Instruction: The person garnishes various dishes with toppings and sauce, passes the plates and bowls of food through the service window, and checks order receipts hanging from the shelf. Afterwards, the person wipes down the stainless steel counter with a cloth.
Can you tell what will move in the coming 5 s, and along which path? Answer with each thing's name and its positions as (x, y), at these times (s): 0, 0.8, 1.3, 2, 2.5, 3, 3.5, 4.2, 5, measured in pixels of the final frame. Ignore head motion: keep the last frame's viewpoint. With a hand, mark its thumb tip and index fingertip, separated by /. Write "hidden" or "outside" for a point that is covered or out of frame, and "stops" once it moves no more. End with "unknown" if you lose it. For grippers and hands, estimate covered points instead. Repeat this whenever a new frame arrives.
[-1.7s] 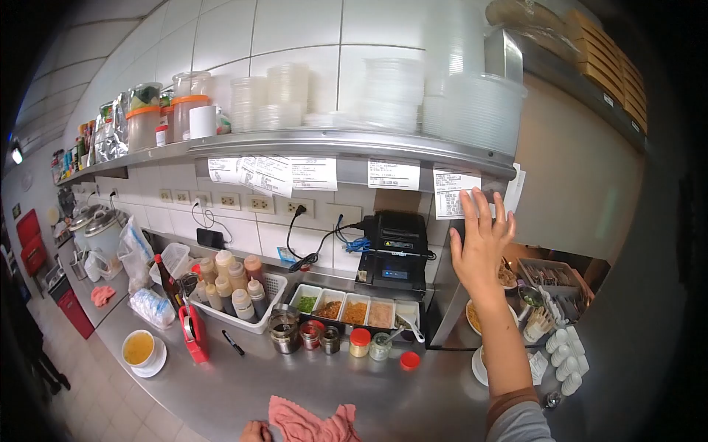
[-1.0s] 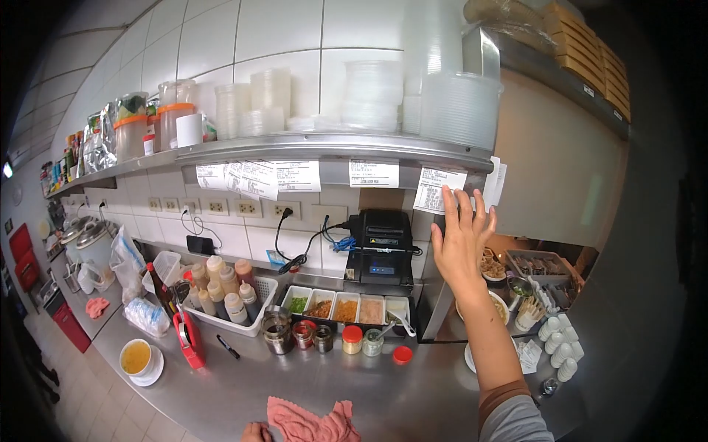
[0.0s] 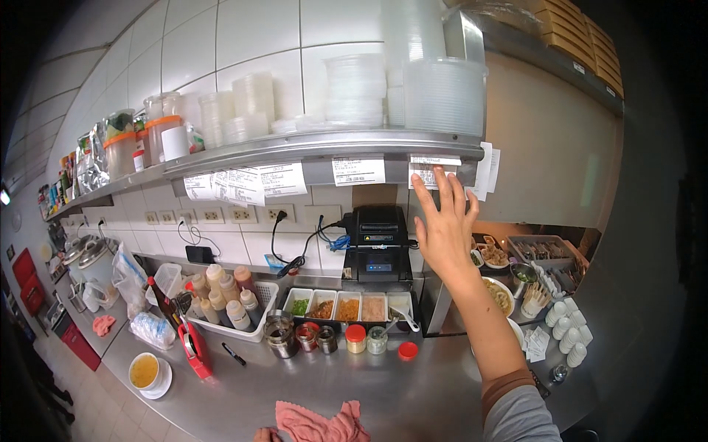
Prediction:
white order receipt: (434, 172) (434, 172) (433, 171) (433, 172) (432, 166) (432, 166) (427, 179) (441, 184) (444, 182)
right hand: (423, 219)/(422, 177) (431, 219)/(421, 179) (427, 217)/(415, 177) (433, 228)/(418, 189) (425, 218)/(419, 175) (424, 214)/(412, 174) (424, 223)/(421, 173) (441, 224)/(432, 177) (372, 185)/(354, 166)

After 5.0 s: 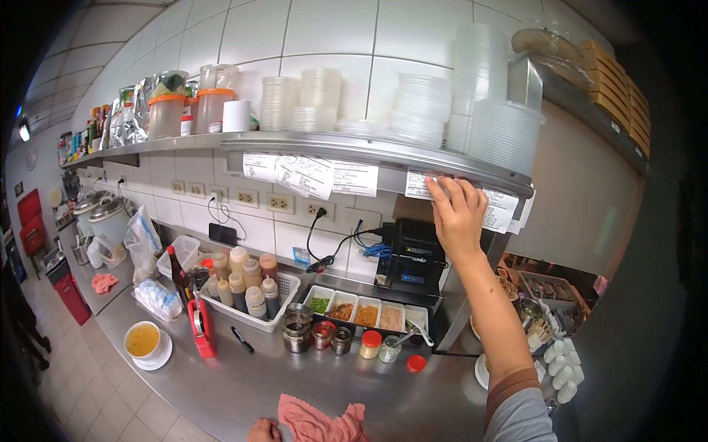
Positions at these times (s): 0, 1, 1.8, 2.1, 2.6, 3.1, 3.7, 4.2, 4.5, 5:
white order receipt: (425, 186) (428, 208) (469, 213) (469, 201) stops
white order receipt: (355, 179) (355, 179) (355, 179) (355, 179) (355, 179) (354, 180) (436, 191) stops
white order receipt: hidden hidden hidden hidden hidden hidden hidden (321, 177) (314, 175) (340, 186)
right hand: (441, 202)/(433, 182) (435, 216)/(450, 210) (481, 225)/(472, 230) (491, 209)/(483, 211) (460, 236)/(454, 232) (361, 190)/(352, 196) (449, 193)/(431, 201) (344, 203)/(345, 196) (319, 185)/(318, 195) (367, 190)/(361, 200)

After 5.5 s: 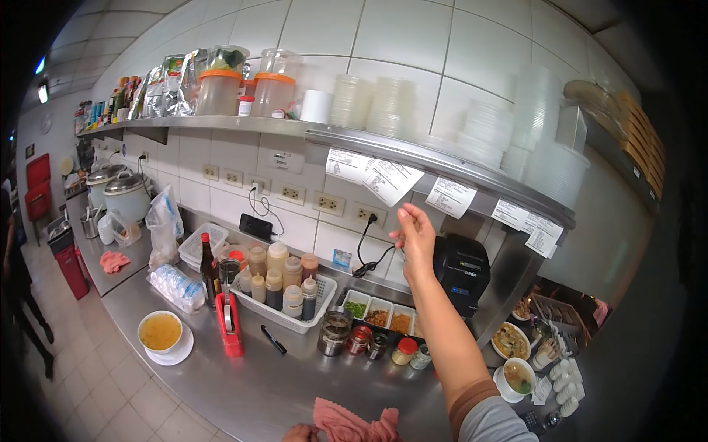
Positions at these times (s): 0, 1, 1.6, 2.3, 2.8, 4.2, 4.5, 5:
white order receipt: hidden (408, 209) (408, 202) (415, 211) (470, 216) (488, 211) stops
white order receipt: (394, 182) (427, 204) (434, 206) (441, 228) (484, 235) (456, 242) (453, 238) (439, 213)
right hand: (404, 208)/(403, 211) (435, 217)/(436, 216) (440, 217)/(431, 217) (449, 245)/(444, 228) (491, 248)/(485, 236) (468, 260)/(461, 239) (464, 254)/(459, 233) (458, 207)/(454, 197)

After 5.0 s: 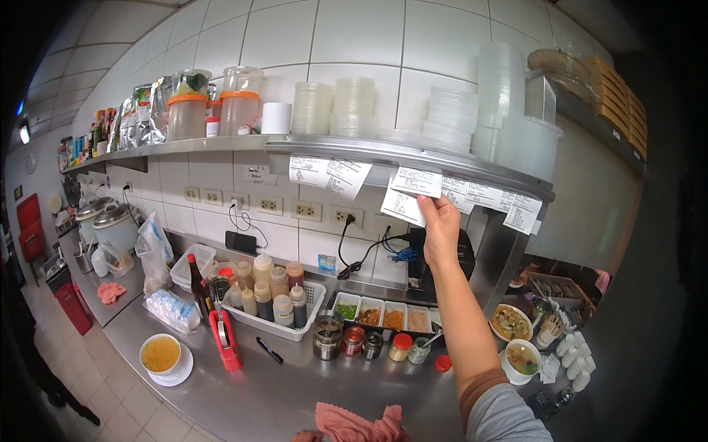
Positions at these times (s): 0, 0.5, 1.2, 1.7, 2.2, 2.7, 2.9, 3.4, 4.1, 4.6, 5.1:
white order receipt: (417, 182) (416, 186) (391, 183) stops
white order receipt: (404, 204) (396, 205) (400, 218) (427, 199) (422, 190) stops
white bowl of soup with bok choy: (523, 358) (523, 358) (523, 358) (523, 358) (523, 358) (523, 358) (523, 358) (523, 358) (524, 358) (533, 343) (540, 306)
left hand: (320, 439)/(321, 437) (321, 438)/(322, 437) (320, 437)/(320, 435) (320, 438)/(321, 436) (320, 438)/(321, 436) (325, 438)/(328, 437) (328, 437)/(330, 436) (460, 395)/(463, 390) (508, 356)/(504, 352) (519, 339)/(515, 337) (527, 299)/(524, 304)
right hand: (420, 195)/(416, 187) (422, 187)/(408, 185) (401, 218)/(406, 200) (426, 216)/(426, 198) (417, 240)/(423, 217) (443, 408)/(441, 397) (488, 411)/(489, 401) (553, 367)/(549, 367) (549, 345)/(535, 346) (559, 327)/(545, 331) (564, 291)/(550, 295)

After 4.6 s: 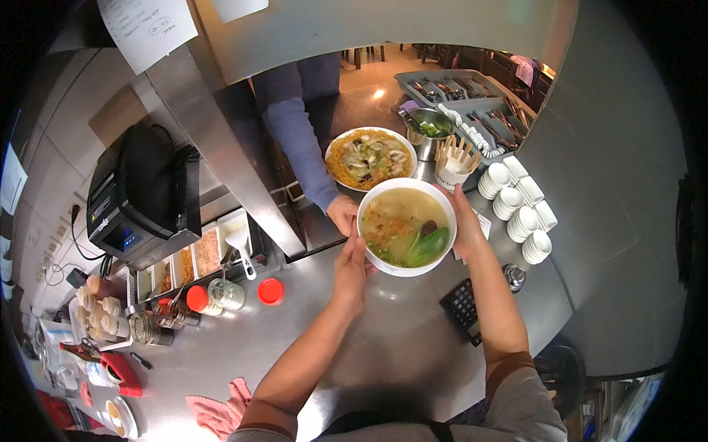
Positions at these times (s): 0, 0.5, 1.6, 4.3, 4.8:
white bowl of soup with bok choy: (406, 227) (393, 152) hidden hidden hidden
left hand: (363, 238)/(361, 224) (339, 155)/(349, 159) (307, 371)/(303, 354) unknown
right hand: (459, 184)/(431, 188) (447, 105)/(418, 117) (405, 151)/(387, 155) unknown

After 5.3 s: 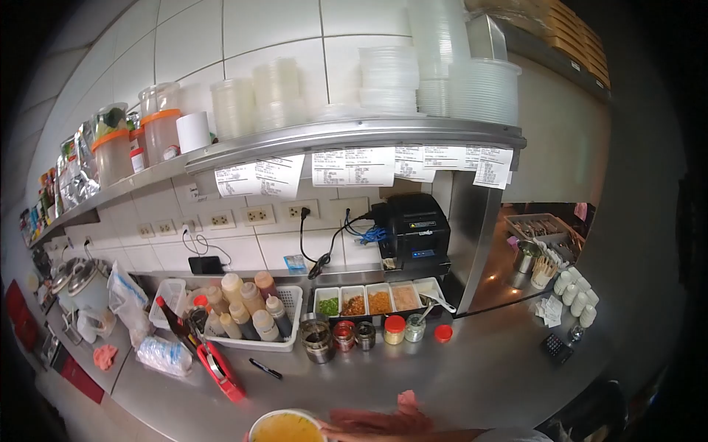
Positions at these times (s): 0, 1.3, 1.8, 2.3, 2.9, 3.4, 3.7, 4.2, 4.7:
white bowl of yellow broth on a saucer: (287, 429) (502, 390) stops
pink cloth: (396, 413) (396, 413) (391, 437) (396, 440) (393, 436) (391, 435) (391, 434) (396, 436) (399, 438)
wooden clothespin: hidden hidden hidden hidden hidden hidden outside outside (547, 431)
left hand: outside/(267, 438) (477, 397)/(460, 383) outside outside outside/(393, 440) outside/(393, 440) outside/(393, 440) outside outside
right hand: (350, 424)/(342, 415) (543, 374)/(529, 372) outside/(453, 424) outside outside outside outside/(476, 441) outside (549, 438)/(556, 431)

